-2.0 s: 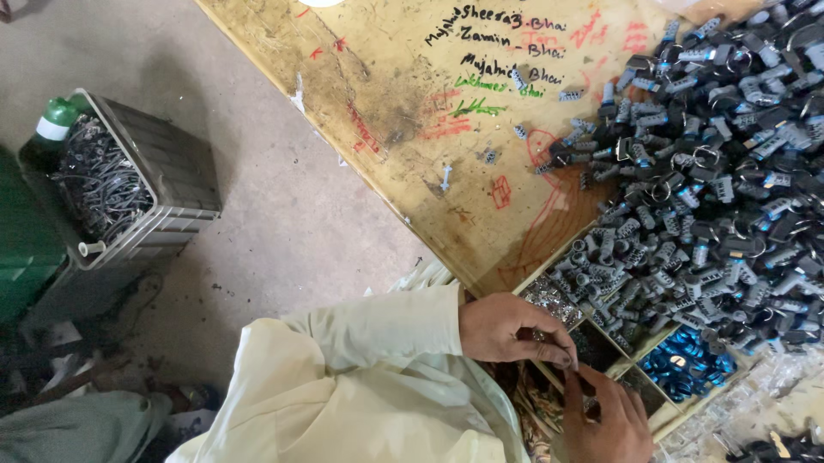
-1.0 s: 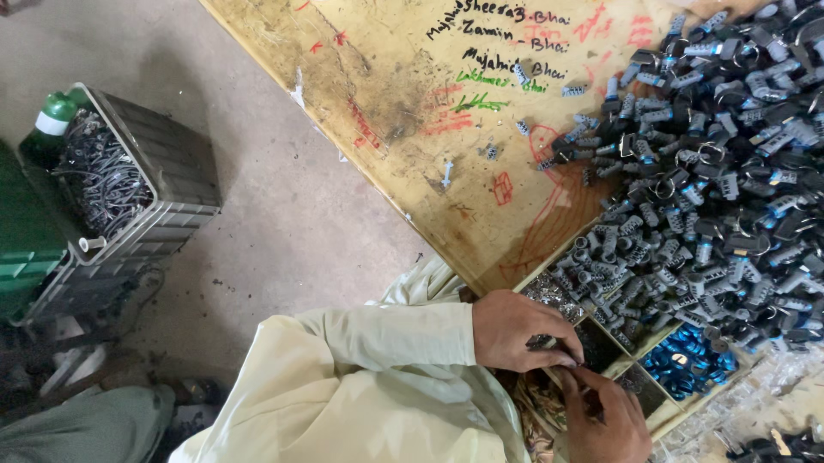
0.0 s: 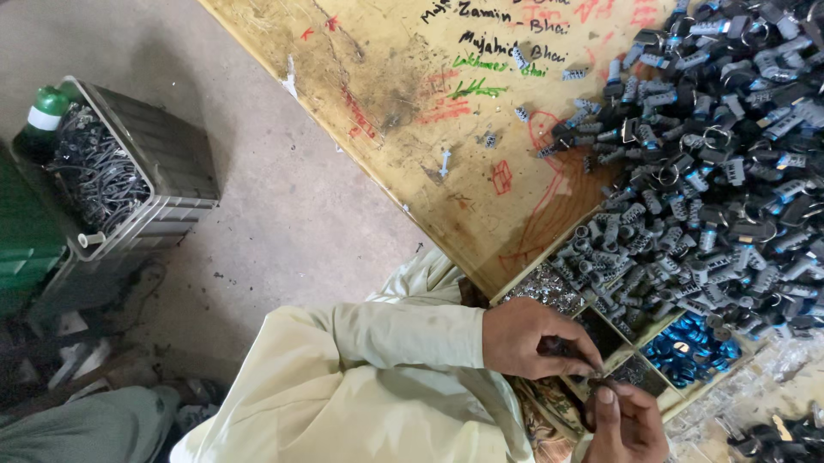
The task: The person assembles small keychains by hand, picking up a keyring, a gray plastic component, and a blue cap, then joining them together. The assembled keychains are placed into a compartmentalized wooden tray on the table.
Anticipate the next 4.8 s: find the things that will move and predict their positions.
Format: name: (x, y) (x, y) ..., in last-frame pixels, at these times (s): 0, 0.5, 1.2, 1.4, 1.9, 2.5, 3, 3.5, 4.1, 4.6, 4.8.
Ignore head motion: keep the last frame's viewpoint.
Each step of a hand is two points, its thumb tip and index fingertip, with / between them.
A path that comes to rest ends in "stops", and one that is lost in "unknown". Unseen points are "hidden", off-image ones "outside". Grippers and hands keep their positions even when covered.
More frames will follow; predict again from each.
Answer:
small metal lock core: (595, 376) (600, 385) (588, 389) (580, 395) (596, 390) (613, 390) (606, 384) (573, 383) (582, 344) (594, 352) (593, 352)
left hand: (577, 375)/(594, 363) (582, 382)/(589, 375) (567, 392)/(585, 382) (565, 399)/(579, 388) (581, 397)/(589, 383) (596, 385)/(605, 388) (593, 379)/(602, 380) (559, 392)/(562, 381) (580, 356)/(584, 349) (588, 359)/(596, 350) (585, 358)/(594, 350)
right hand: (605, 392)/(608, 392) (601, 398)/(599, 391) (594, 397)/(604, 402) (607, 411)/(610, 400) (609, 405)/(623, 395) (603, 404)/(613, 396) (601, 397)/(614, 397) (579, 406)/(582, 405) (695, 360)/(713, 355) (662, 320)/(688, 329) (669, 348)/(706, 359)

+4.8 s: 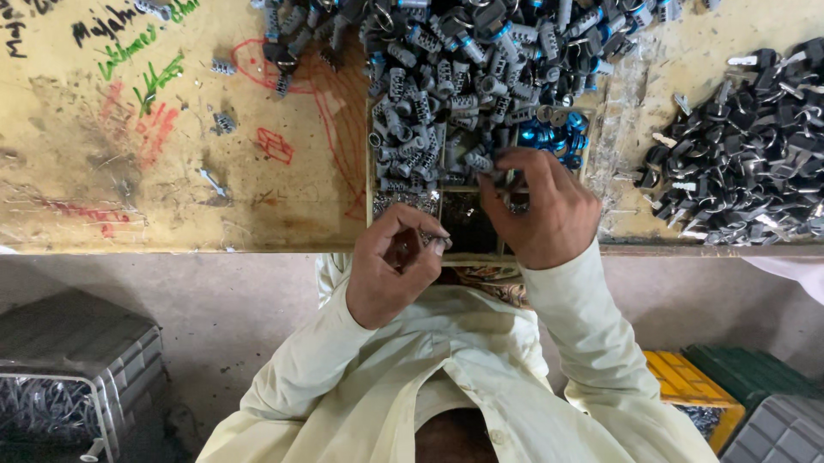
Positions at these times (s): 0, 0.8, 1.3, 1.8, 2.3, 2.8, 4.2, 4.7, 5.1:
gray plastic lock cylinder: (494, 177) (463, 257) (459, 259) (442, 252) (485, 274) (450, 261) (455, 262) (471, 244) (471, 238)
blue metal cap: hidden hidden hidden hidden hidden hidden (534, 173) (474, 230) (483, 230)
left hand: (439, 252)/(437, 238) (443, 257)/(433, 252) (444, 268)/(433, 260) (439, 265)/(421, 252) (464, 296)/(472, 262) (440, 274)/(441, 251) (448, 273)/(455, 249) (453, 259)/(469, 226) (458, 248)/(474, 225)
right hand: (483, 173)/(508, 157) (468, 269)/(484, 255) (464, 254)/(478, 242) (460, 257)/(455, 248) (477, 259)/(494, 274) (514, 177)/(522, 163) (524, 190)/(530, 168) (489, 240)/(489, 218) (491, 240)/(499, 214)

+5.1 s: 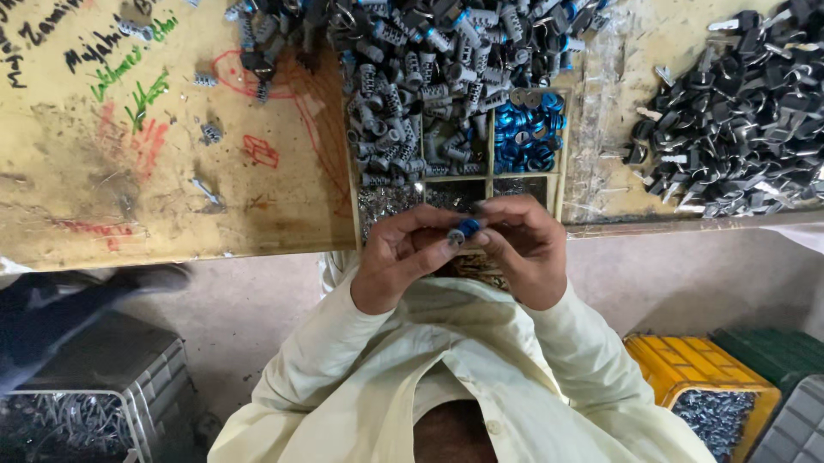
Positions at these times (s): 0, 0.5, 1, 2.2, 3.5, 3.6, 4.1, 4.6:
gray plastic lock cylinder: (457, 237) (466, 254) hidden (481, 253) (431, 242) (433, 242) (433, 241) (434, 233)
blue metal cap: (469, 228) (478, 261) (488, 294) (486, 253) (436, 240) (439, 240) (438, 240) (439, 232)
black-headed keys on a ring: hidden hidden hidden (602, 219) (513, 245) (518, 244) (513, 247) (503, 241)
left hand: (443, 248)/(458, 224) (457, 269)/(459, 234) (478, 308)/(485, 275) (479, 263)/(486, 242) (429, 253)/(432, 233) (430, 252)/(434, 233) (431, 248)/(436, 233) (432, 245)/(435, 227)
right hand: (480, 237)/(485, 211) (487, 258)/(478, 251) (503, 294)/(484, 258) (614, 213)/(626, 199) (509, 253)/(523, 232) (503, 253)/(516, 231) (508, 251)/(517, 231) (506, 245)/(510, 227)

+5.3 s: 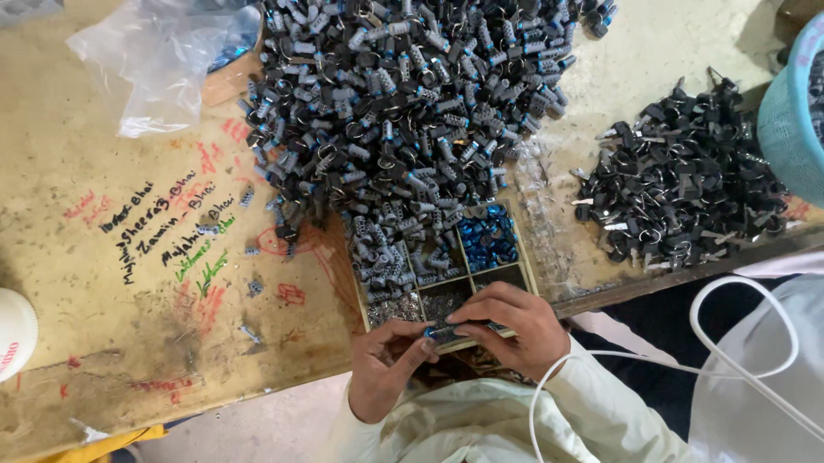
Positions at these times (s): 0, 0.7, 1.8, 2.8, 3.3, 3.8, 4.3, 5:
black-headed keys on a ring: (452, 332) (451, 330) (456, 329) (455, 360) (489, 340) (451, 322) (457, 317) (465, 311)
left hand: (427, 343)/(430, 330) (424, 342)/(428, 327) (425, 341)/(426, 327) (439, 360)/(442, 354) (468, 338)/(473, 331) (426, 325)/(439, 324) (421, 325)/(435, 325) (431, 321)/(441, 317)
right hand: (466, 332)/(458, 314) (461, 331)/(455, 314) (463, 330)/(456, 315) (456, 358)/(442, 342) (493, 343)/(481, 319) (453, 325)/(438, 304) (456, 322)/(440, 301) (471, 313)/(454, 293)

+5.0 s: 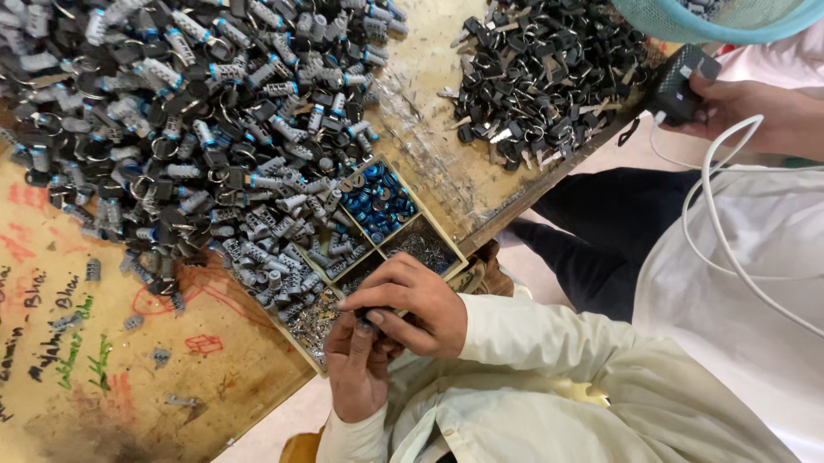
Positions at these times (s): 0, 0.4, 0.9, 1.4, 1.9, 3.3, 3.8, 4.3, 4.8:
gray plastic lock cylinder: hidden hidden hidden hidden hidden hidden (360, 344) (373, 337) (429, 196)
black-headed keys on a ring: (369, 315) (372, 312) (363, 320) (361, 322) (366, 328) (374, 330) (381, 327) (384, 323) (416, 278)
left hand: (361, 323)/(370, 314) (358, 328)/(364, 318) (353, 332)/(361, 325) (357, 334)/(363, 325) (361, 337)/(370, 328) (370, 333)/(379, 326) (363, 347)/(365, 333) (377, 342)/(372, 329) (341, 363)/(330, 359)
right hand: (378, 312)/(349, 303) (377, 312)/(350, 302) (371, 317)/(343, 307) (370, 321)/(339, 311) (367, 324)/(344, 319) (375, 328)/(352, 324) (376, 341)/(342, 331) (381, 332)/(361, 319) (443, 225)/(430, 211)

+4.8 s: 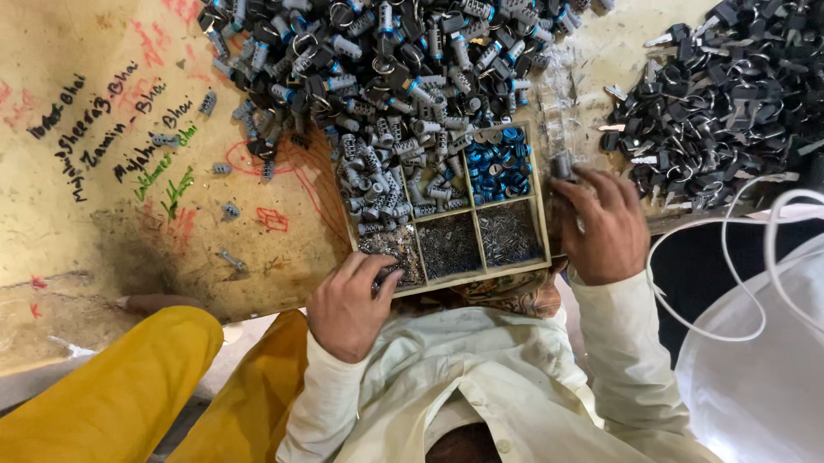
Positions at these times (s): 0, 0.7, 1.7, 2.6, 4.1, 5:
gray plastic lock cylinder: (563, 167) (542, 178) stops
black-headed keys on a ring: (507, 239) (559, 212) stops
small metal lock core: (391, 273) (397, 269) (413, 275) (440, 280) (455, 270) (461, 269)
left hand: (398, 275)/(388, 266) (400, 272)/(396, 262) (414, 278)/(411, 268) (431, 289)/(436, 277) (453, 281)/(459, 271) (454, 274)/(463, 266)
right hand: (558, 202)/(558, 182) (447, 269)/(447, 256) (441, 267)/(445, 253) (458, 282)/(456, 281) (495, 261)/(498, 253) (474, 278)/(483, 269)

